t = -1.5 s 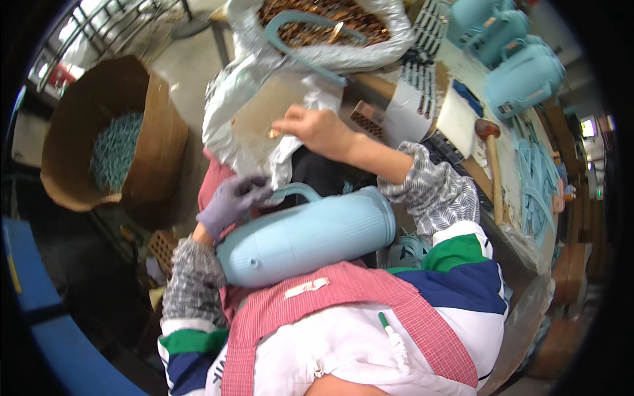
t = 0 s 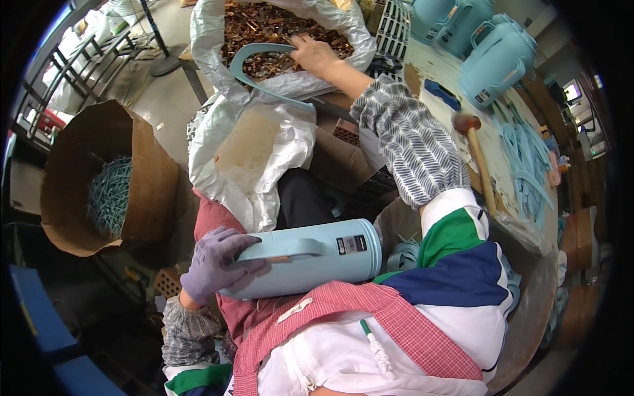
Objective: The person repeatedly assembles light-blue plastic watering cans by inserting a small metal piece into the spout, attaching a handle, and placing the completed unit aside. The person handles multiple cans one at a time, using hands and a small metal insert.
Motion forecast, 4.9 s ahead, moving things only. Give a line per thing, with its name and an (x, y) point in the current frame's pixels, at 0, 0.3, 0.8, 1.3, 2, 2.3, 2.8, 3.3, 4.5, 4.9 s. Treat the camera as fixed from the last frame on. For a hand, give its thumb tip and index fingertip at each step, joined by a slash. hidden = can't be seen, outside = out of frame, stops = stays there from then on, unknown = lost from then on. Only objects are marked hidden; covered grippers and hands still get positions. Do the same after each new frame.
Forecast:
light-blue plastic jug: (297, 261) (265, 270) (246, 299) (292, 282) (404, 171) (399, 167) (372, 182) (245, 230) (267, 314) (271, 312)
light-blue arched handle: (246, 52) (246, 52) (246, 52) (246, 52) (246, 52) (246, 52) (246, 52) (246, 52) (229, 177) (236, 174)
wooden-handled mallet: (475, 148) (475, 148) (475, 148) (475, 148) (473, 140) (440, 119) (441, 96) (446, 108) stops
small copper insert: hidden (287, 71) (256, 305) (339, 213) (413, 120) (398, 114) (379, 124) hidden hidden hidden
left hand: (259, 263)/(255, 243) (263, 298)/(254, 273) (269, 315)/(244, 296) (260, 293)/(255, 270) (320, 114)/(321, 100) (323, 104)/(316, 100) (277, 104)/(279, 99) (164, 210)/(161, 200) (227, 262)/(237, 247) (238, 265)/(241, 249)
right hand: (300, 59)/(299, 57) (286, 75)/(286, 70) (280, 308)/(279, 298) (289, 288)/(277, 267) (461, 131)/(476, 124) (428, 119)/(434, 110) (425, 104)/(427, 89) (294, 47)/(297, 41) (301, 233)/(283, 219) (302, 228)/(285, 219)

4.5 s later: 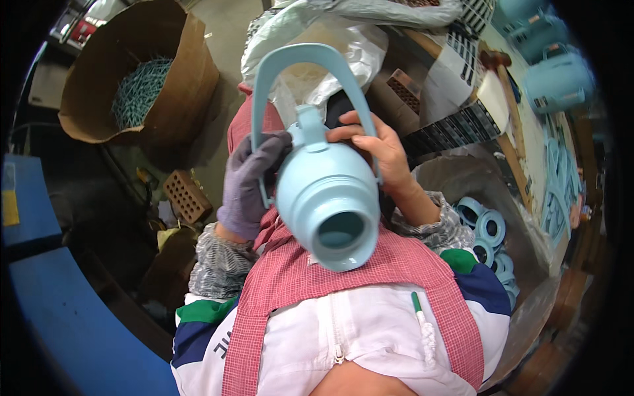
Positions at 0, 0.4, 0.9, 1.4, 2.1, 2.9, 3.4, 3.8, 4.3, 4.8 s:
light-blue plastic jug: (325, 188) (332, 184) (334, 87) (562, 125) (536, 46) stops
light-blue plastic jug: hidden hidden hidden hidden hidden hidden (144, 213) (257, 137) (278, 140) (265, 156)
light-blue arched handle: (302, 53) (310, 54) (86, 47) (566, 99) hidden hidden hidden hidden hidden hidden
small copper insert: hidden hidden hidden (581, 145) (551, 49) stops
black rectangular sticker: hidden hidden hidden hidden hidden hidden (442, 116) (350, 170) (332, 187) (336, 201)
left hand: (268, 144)/(282, 134) (280, 151)/(286, 137) (199, 48)/outside (273, 80)/(285, 70) (168, 243)/(168, 240) (216, 249)/(207, 246) (129, 216)/(119, 217) (187, 59)/(193, 56) (227, 61)/(237, 61) (170, 106)/(177, 106)
right hand: (357, 138)/(341, 120) (359, 133)/(342, 120) (355, 31)/(352, 12) (578, 129)/(577, 142) (484, 111)/(490, 115) (496, 110)/(498, 111) (448, 119)/(452, 119) (356, 166)/(355, 139) (328, 180)/(326, 155) (318, 89)/(319, 85)

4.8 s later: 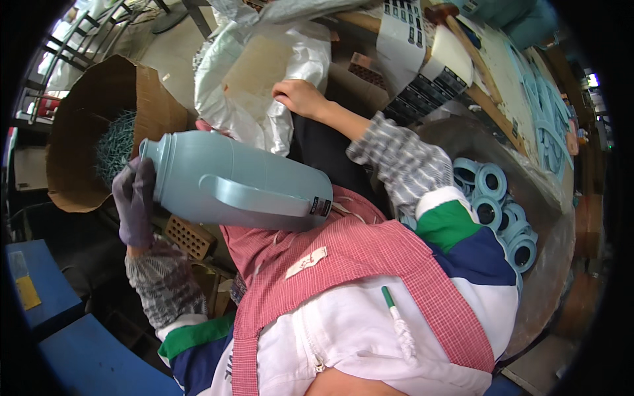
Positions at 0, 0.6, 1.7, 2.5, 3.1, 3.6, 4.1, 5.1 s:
light-blue plastic jug: (240, 183) (50, 154) (273, 109) (256, 81) (258, 153) (260, 159) (261, 163) (272, 209)
narrow black sticker: hidden hidden hidden (403, 33) (307, 92) (234, 140) (234, 136) hidden
right hand: (277, 100)/(277, 97) (277, 65)/(275, 58) (310, 87)/(298, 80) (404, 32)/(405, 24) (317, 87)/(319, 85) (243, 130)/(245, 130) (236, 134)/(250, 121) outside

